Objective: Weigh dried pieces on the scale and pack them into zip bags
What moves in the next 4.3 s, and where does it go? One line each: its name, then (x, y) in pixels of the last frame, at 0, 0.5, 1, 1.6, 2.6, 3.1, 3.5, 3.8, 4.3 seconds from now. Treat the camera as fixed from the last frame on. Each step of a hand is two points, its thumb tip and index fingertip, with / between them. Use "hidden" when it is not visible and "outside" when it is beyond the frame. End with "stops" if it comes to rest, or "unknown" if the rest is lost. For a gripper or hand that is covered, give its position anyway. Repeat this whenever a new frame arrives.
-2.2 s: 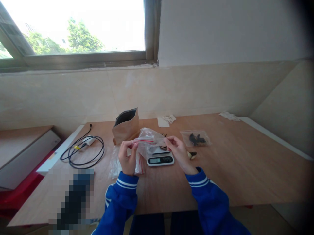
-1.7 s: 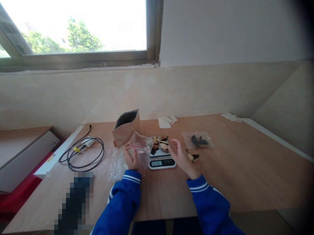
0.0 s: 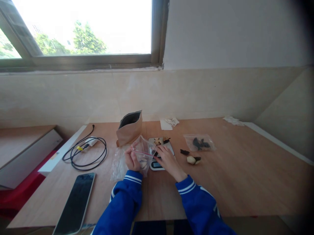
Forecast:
dark dried peel piece: (156, 154) (159, 153) (155, 139) hidden (141, 158) (141, 158) (141, 158) hidden hidden
dark and tan dried peel strip: (166, 140) (166, 140) (166, 140) (166, 140) (165, 141) (165, 142) (151, 134) (139, 149) hidden
right hand: (156, 156)/(151, 150) (158, 153)/(155, 150) (157, 135)/(156, 135) (156, 147)/(153, 144) (162, 136)/(159, 133) (168, 143)/(166, 142) (157, 136)/(154, 135) (150, 142)/(146, 142) (145, 157)/(149, 143)

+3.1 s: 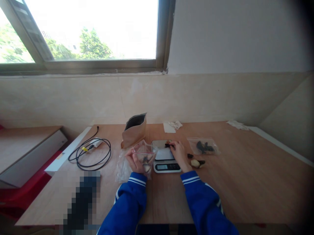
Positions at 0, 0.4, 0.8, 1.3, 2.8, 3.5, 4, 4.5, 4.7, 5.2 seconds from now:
clear zip bag with red seal: (145, 158) (146, 158) (144, 158) (147, 159) (162, 163) (167, 170) (168, 170) stops
dark and tan dried peel strip: (169, 144) (156, 136) (143, 150) hidden hidden hidden hidden hidden hidden hidden
left hand: (133, 155)/(135, 151) (134, 155)/(135, 151) (131, 154)/(133, 151) (136, 157)/(137, 153) (146, 153)/(147, 156) (151, 159)/(151, 158) (150, 160)/(150, 161) (151, 160)/(150, 161) (151, 160)/(151, 161) (154, 162)/(153, 162)
right hand: (172, 146)/(170, 145) (162, 138)/(158, 137) (155, 144)/(150, 144) (149, 159)/(154, 145) (178, 155)/(173, 155) (184, 162)/(179, 157) (186, 161)/(181, 160) (186, 162)/(182, 160) (186, 162)/(182, 160) (184, 163)/(182, 161)

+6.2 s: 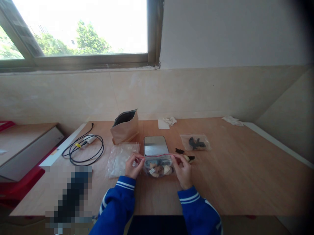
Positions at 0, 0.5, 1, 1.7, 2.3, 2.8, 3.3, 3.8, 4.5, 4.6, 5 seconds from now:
left hand: (144, 159)/(143, 159) (144, 160)/(144, 158) (144, 158)/(143, 159) (145, 160)/(144, 160) (145, 160)/(144, 160) (146, 161)/(145, 162) (147, 162)/(147, 162) (148, 162)/(147, 164) stops
right hand: (173, 158)/(172, 156) (172, 158)/(170, 157) (172, 159)/(170, 158) (168, 160)/(167, 156) (168, 160)/(167, 159) (169, 160)/(168, 159) (167, 162)/(166, 161) (166, 162)/(166, 162) (164, 163)/(163, 163) stops

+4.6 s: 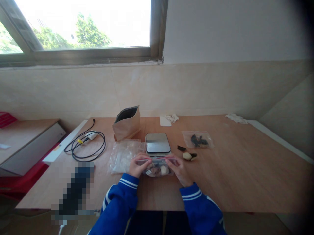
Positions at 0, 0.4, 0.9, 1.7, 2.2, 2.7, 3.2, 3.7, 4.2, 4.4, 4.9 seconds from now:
clear zip bag with red seal: (158, 167) (158, 167) (158, 168) (158, 168) (158, 168) (157, 169) (156, 169) (156, 169) (159, 170) (168, 170) (186, 161)
left hand: (151, 160)/(151, 160) (151, 160)/(151, 161) (152, 160)/(151, 161) (153, 161)/(152, 161) (155, 161)/(153, 161) (156, 163)/(155, 163) (155, 163)/(154, 163) (156, 164)/(154, 165) (151, 159)/(153, 165) (143, 156)/(152, 162) (147, 157)/(150, 164)
right hand: (166, 160)/(165, 159) (165, 161)/(164, 160) (165, 159)/(165, 160) (162, 161)/(162, 161) (162, 160)/(163, 161) (159, 162)/(158, 163) (158, 162)/(157, 163) (158, 162)/(157, 163) (173, 156)/(163, 160) (189, 155)/(178, 160) unknown

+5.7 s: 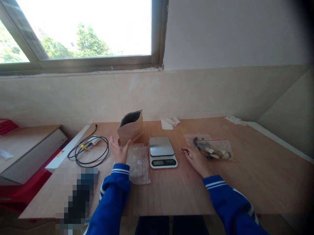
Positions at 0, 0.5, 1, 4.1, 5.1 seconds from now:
brown kraft paper pouch: (130, 128) (131, 129) (133, 133) (140, 147) (138, 142)
small bunch of pale and dark dried peel: (188, 153) (161, 144) stops
left hand: (130, 141)/(113, 136) (129, 142)/(122, 138) (126, 146)/(123, 141) stops
right hand: (185, 152)/(181, 149) (160, 143)/(159, 137) (164, 133)/(156, 128) unknown

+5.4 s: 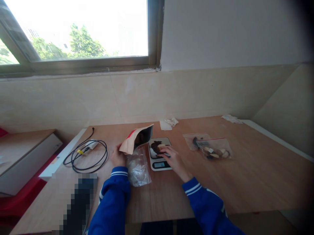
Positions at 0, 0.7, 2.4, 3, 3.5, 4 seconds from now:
brown kraft paper pouch: (136, 140) (134, 138) (140, 145) (140, 146) (139, 145) (138, 141)
dark curled dried peel piece: hidden (167, 141) (175, 141) (175, 141) (175, 141) hidden
right hand: (160, 153)/(160, 153) (171, 145)/(168, 143) unknown

